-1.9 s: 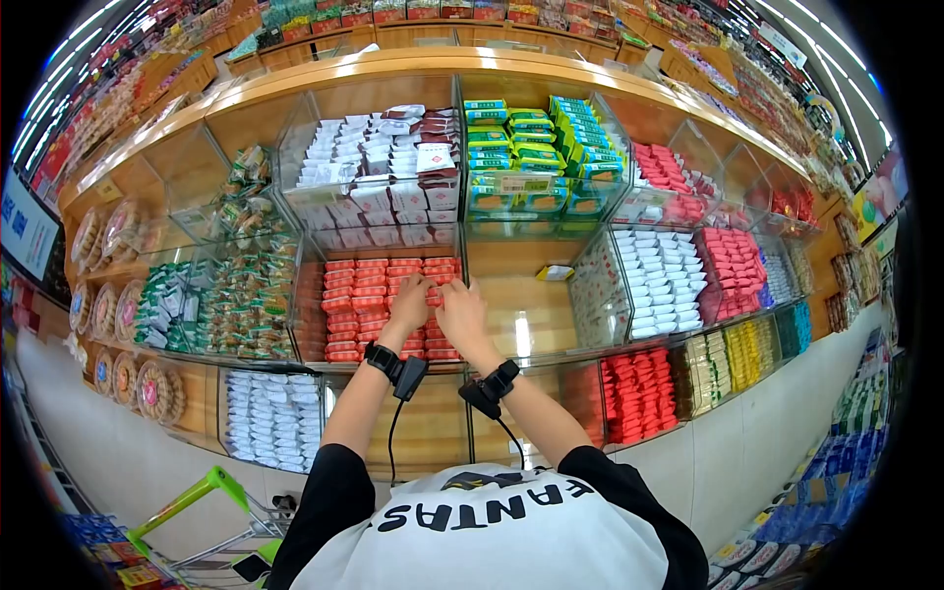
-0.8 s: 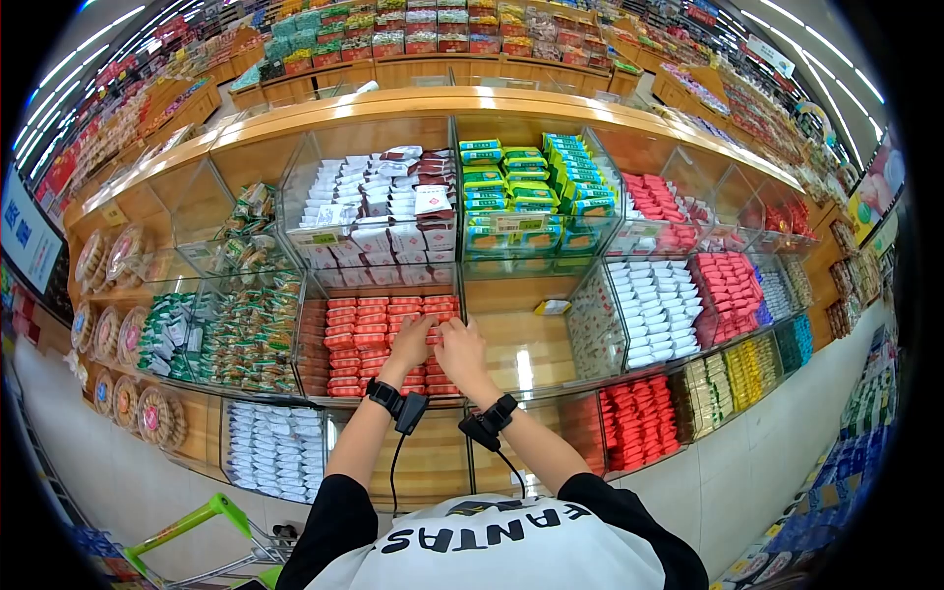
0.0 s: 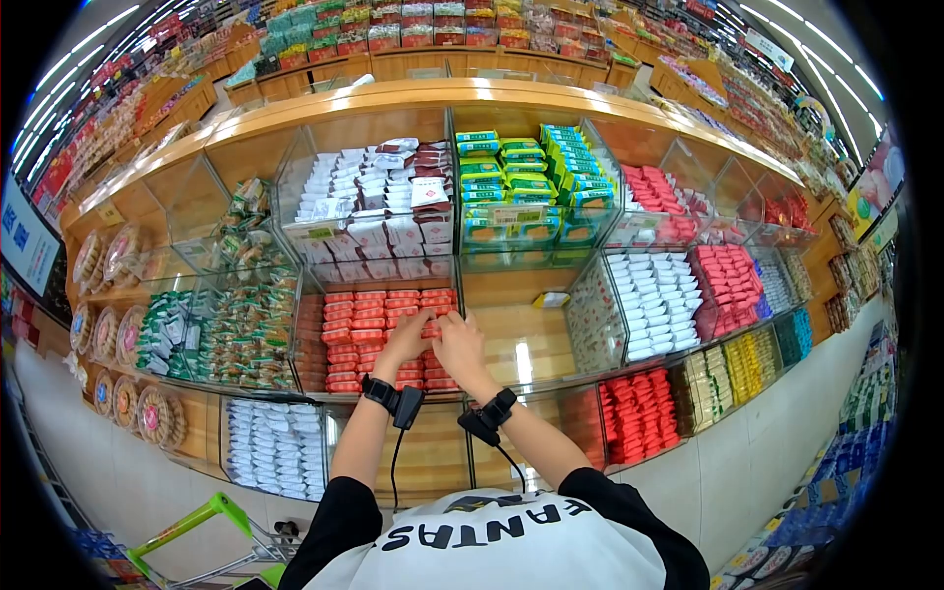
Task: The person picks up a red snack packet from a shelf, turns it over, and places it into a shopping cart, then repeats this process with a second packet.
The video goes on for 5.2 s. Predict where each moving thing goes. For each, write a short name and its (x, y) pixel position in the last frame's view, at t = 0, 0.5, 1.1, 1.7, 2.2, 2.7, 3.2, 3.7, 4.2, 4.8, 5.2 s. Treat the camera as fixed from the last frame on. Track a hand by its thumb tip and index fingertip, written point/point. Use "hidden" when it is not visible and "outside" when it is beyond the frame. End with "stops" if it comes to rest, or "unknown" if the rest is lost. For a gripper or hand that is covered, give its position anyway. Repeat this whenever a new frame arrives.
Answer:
red snack packets: (431, 329) (429, 327) (429, 324) (422, 326) (408, 363) (389, 441) (344, 502) (355, 535) (379, 561) (388, 584) outside
left hand: (434, 338)/(433, 315) (433, 335)/(433, 314) (436, 333)/(430, 313) (427, 335)/(421, 309) (407, 380)/(394, 349) (380, 461)/(364, 436) (320, 522)/(320, 509) (320, 560)/(332, 551) outside/(357, 589) outside outside
right hand: (439, 334)/(442, 322) (440, 334)/(442, 322) (443, 332)/(442, 320) (437, 337)/(438, 302) (419, 376)/(424, 346) (393, 462)/(394, 428) (350, 527)/(339, 494) (368, 563)/(344, 537) (396, 586)/(367, 566) outside outside

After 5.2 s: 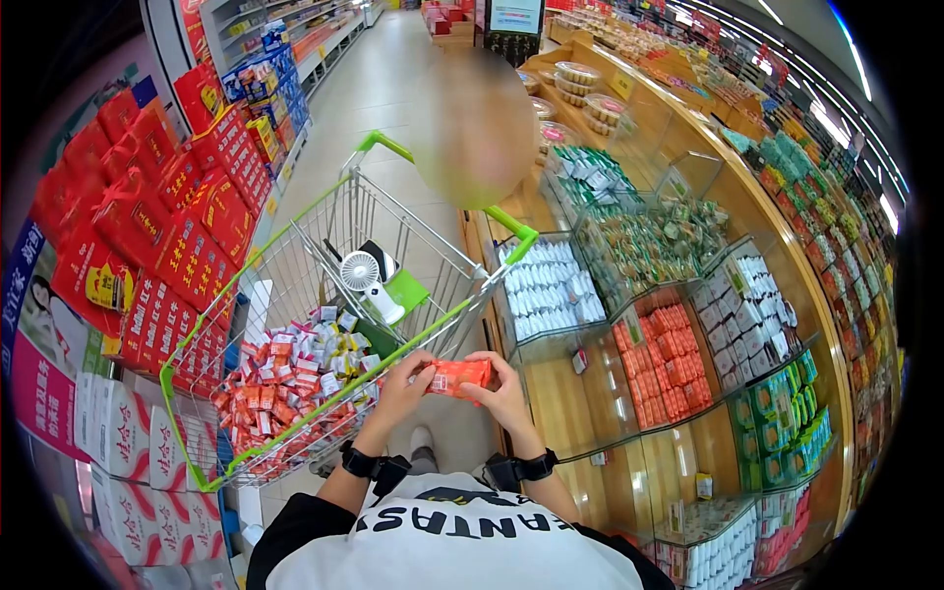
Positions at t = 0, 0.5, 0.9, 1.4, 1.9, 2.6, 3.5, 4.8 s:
red snack packets: (460, 378) (374, 354) (321, 343) (294, 346) (280, 387) (228, 386) (280, 395) hidden
left hand: (431, 365)/(433, 364) (349, 348)/(351, 345) (297, 337)/(298, 338) (272, 349)/(273, 352) (261, 394)/(263, 398) (221, 400)/(222, 401) (265, 404)/(266, 407) (270, 381)/(272, 377)
right hand: (462, 384)/(469, 358) (374, 362)/(382, 339) (320, 344)/(329, 325) (299, 340)/(312, 330) (280, 374)/(290, 367) (230, 376)/(232, 365) (285, 381)/(279, 371) (275, 378)/(271, 377)

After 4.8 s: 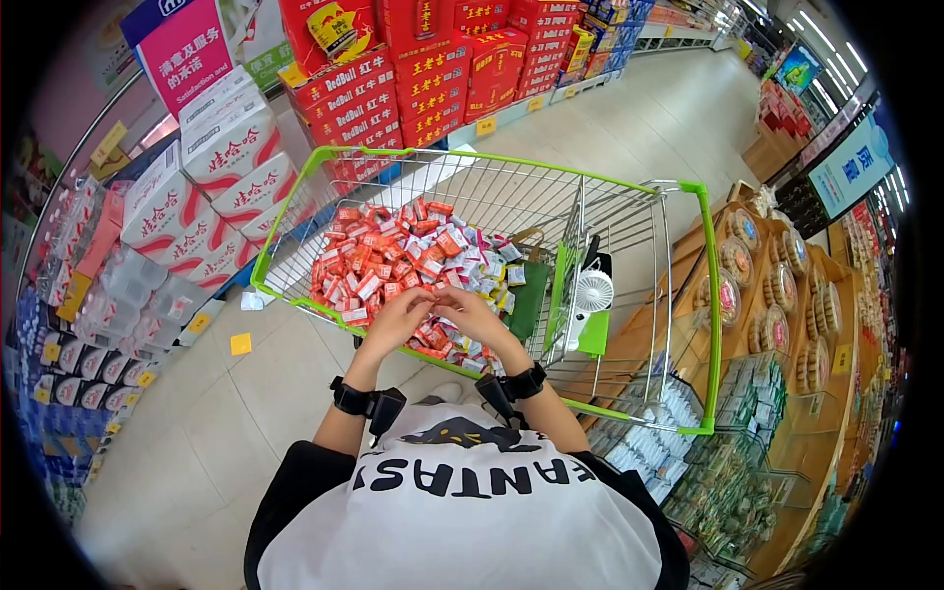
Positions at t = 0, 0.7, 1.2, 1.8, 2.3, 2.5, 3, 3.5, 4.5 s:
left hand: (427, 301)/(432, 296) (490, 308)/(488, 305) (529, 333)/(530, 334) (576, 431)/(574, 432) (590, 545)/(586, 545) (589, 576)/(583, 576) outside outside outside
right hand: (436, 304)/(431, 295) (491, 310)/(492, 307) (538, 338)/(538, 339) (580, 445)/(578, 444) (590, 562)/(583, 559) outside/(582, 588) outside outside outside

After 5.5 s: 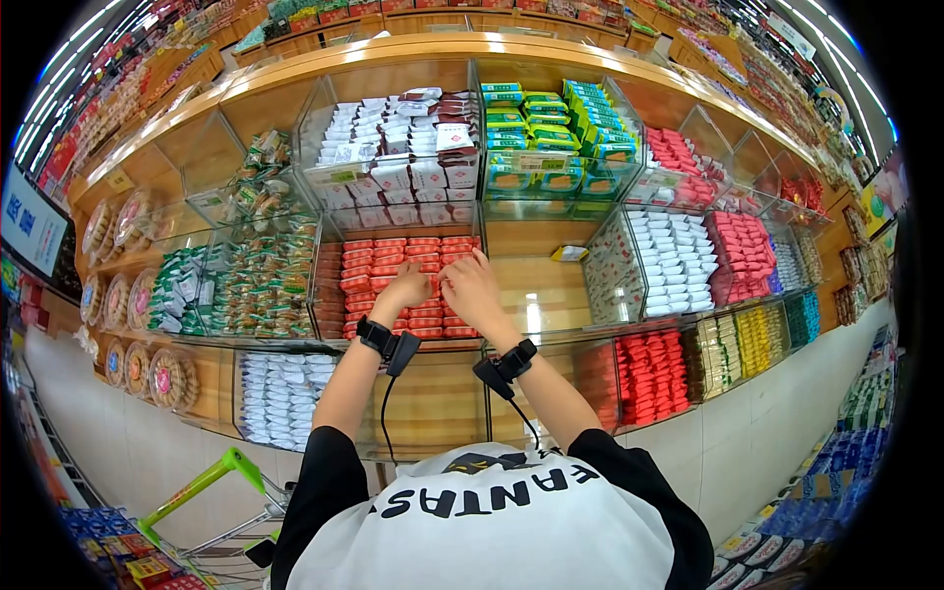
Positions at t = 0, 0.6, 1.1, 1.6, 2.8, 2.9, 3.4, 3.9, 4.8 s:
red snack packets: (431, 282) (434, 282) (434, 281) (433, 280) (426, 268) (426, 276) (445, 313) (471, 372) (428, 425)
left hand: (428, 287)/(426, 285) (432, 291)/(424, 294) (433, 293)/(426, 296) (430, 295)/(425, 299) (417, 293)/(426, 277) (416, 305)/(427, 286) (440, 339)/(445, 309) (467, 388)/(461, 345) (424, 430)/(397, 402)
right hand: (446, 277)/(446, 274) (447, 279)/(449, 276) (446, 280)/(449, 276) (449, 279)/(449, 279) (432, 286)/(447, 242) (431, 291)/(441, 254) (456, 316)/(467, 310) (478, 370)/(474, 339) (440, 430)/(422, 399)

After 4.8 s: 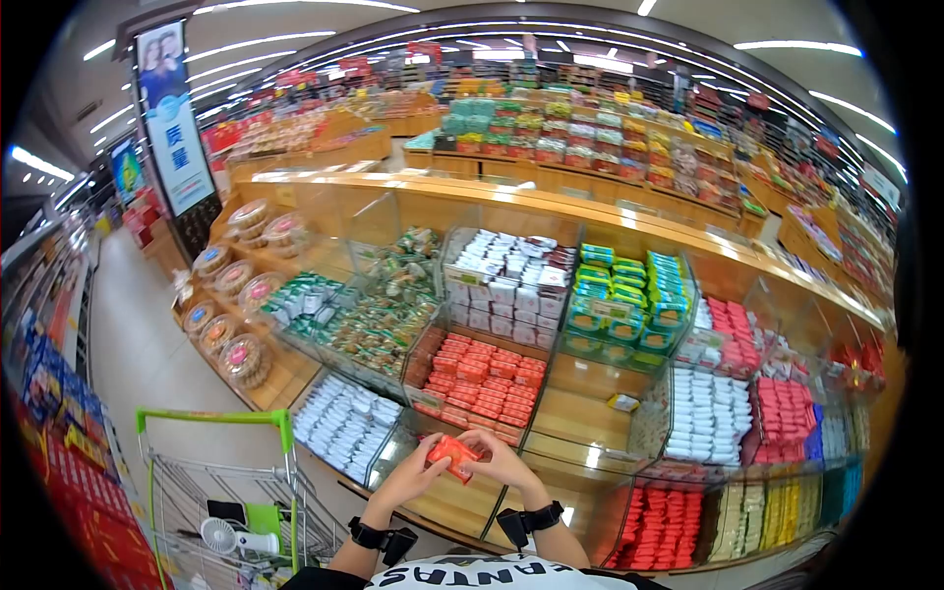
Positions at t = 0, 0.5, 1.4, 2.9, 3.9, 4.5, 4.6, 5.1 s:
red snack packets: (453, 457) (418, 490) (388, 520) outside outside outside hidden outside
left hand: (448, 458)/(440, 434) (421, 493)/(404, 478) (389, 524)/(371, 516) outside outside outside unknown
right hand: (461, 463)/(459, 437) (429, 494)/(415, 468) (394, 520)/(374, 488) outside outside outside unknown

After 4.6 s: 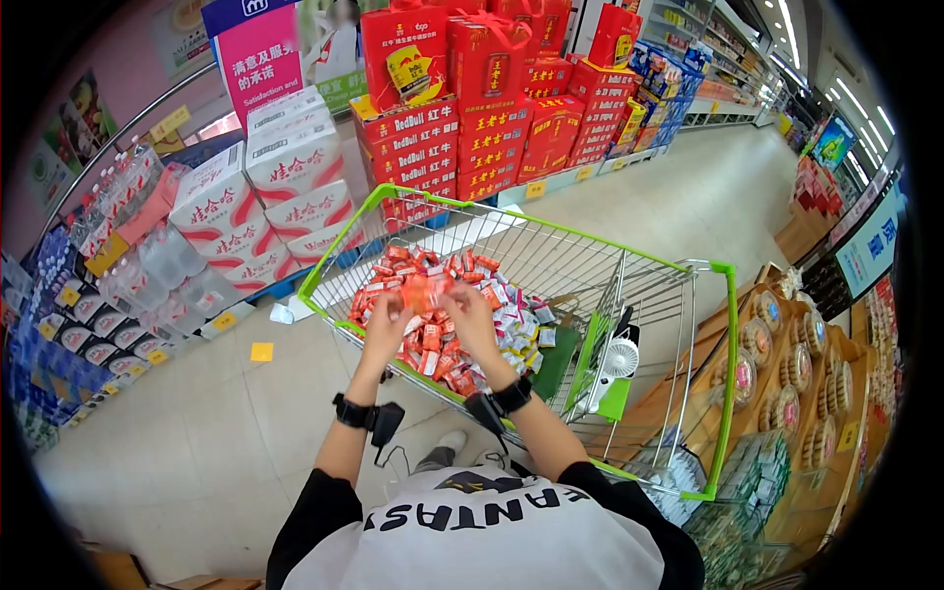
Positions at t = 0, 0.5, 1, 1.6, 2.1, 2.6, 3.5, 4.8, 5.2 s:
red snack packets: (423, 295) (426, 329) (432, 349) hidden hidden hidden hidden hidden hidden
left hand: (412, 306)/(402, 300) (414, 333)/(405, 329) (414, 350)/(411, 341) (411, 332)/(414, 324) (413, 354)/(419, 349) (460, 365)/(465, 361) (506, 387)/(513, 385) (483, 379)/(483, 376) (536, 403)/(539, 401)
right hand: (443, 297)/(447, 294) (444, 326)/(447, 318) (445, 348)/(451, 344) (471, 326)/(467, 307) (462, 351)/(456, 343) (474, 401)/(471, 398) (496, 412)/(493, 408) (536, 442)/(534, 441) (563, 507)/(559, 505)

